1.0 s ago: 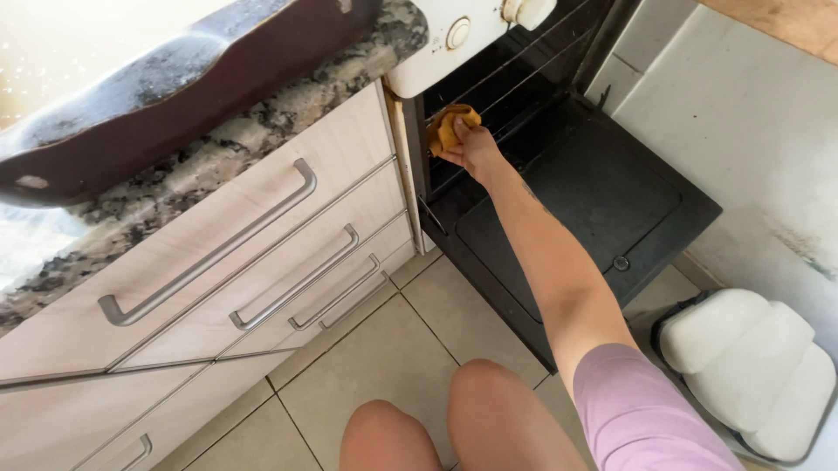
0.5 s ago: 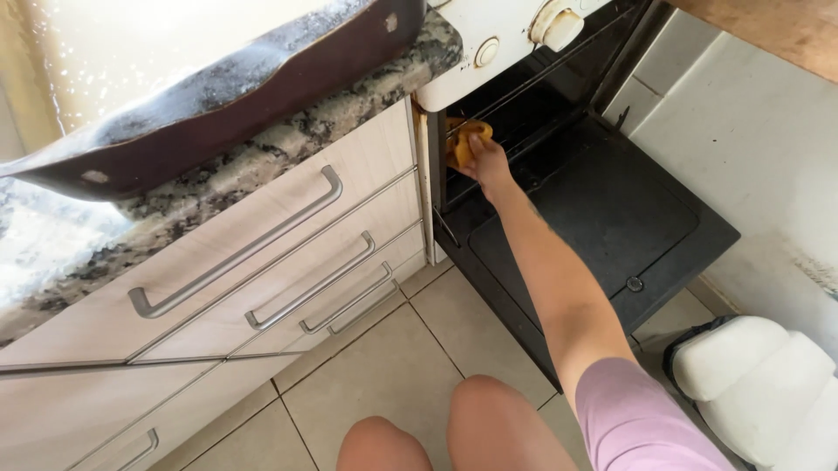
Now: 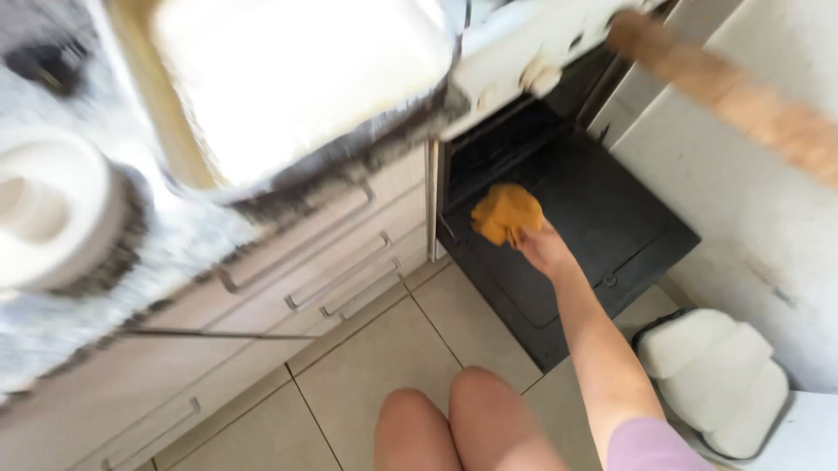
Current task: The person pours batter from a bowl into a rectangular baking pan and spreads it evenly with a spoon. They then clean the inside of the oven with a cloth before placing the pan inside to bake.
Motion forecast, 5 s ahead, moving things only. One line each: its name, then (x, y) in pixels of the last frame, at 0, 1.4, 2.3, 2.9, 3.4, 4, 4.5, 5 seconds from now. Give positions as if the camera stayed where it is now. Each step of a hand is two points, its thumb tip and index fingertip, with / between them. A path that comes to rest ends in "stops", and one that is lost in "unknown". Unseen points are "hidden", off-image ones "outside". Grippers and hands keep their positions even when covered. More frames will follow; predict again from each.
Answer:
orange cloth: (505, 213) outside outside stops
rectangular baking pan with batter: (281, 85) (289, 55) (510, 287) (653, 308) (565, 190) (513, 153) (507, 138) hidden
right hand: (516, 214)/(515, 195) (274, 103)/(362, 175) outside (799, 420)/(774, 406) (650, 231)/(646, 228) (585, 133)/(575, 138) (571, 110)/(557, 116) (566, 105)/(538, 98)

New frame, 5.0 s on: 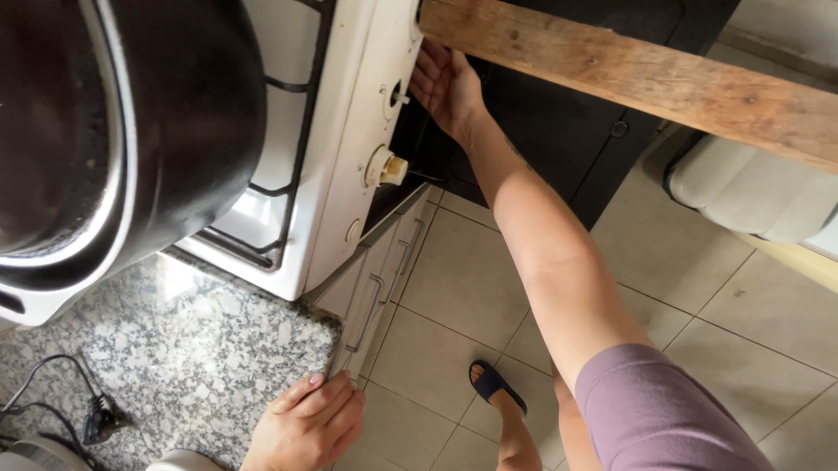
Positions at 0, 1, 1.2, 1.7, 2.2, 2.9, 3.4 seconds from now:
black oven door: (563, 115) (563, 115) (584, 120) (578, 130) (496, 163) hidden hidden
left hand: (361, 408)/(359, 397) (374, 402)/(363, 395) (377, 402)/(363, 396) (367, 429)/(356, 411) (349, 452)/(338, 439) (346, 439)/(338, 421) outside
right hand: (455, 49)/(422, 40) (651, 224)/(627, 228) (640, 201)/(595, 207) (657, 220)/(599, 229) (594, 215)/(534, 212) (416, 215)/(414, 212) outside

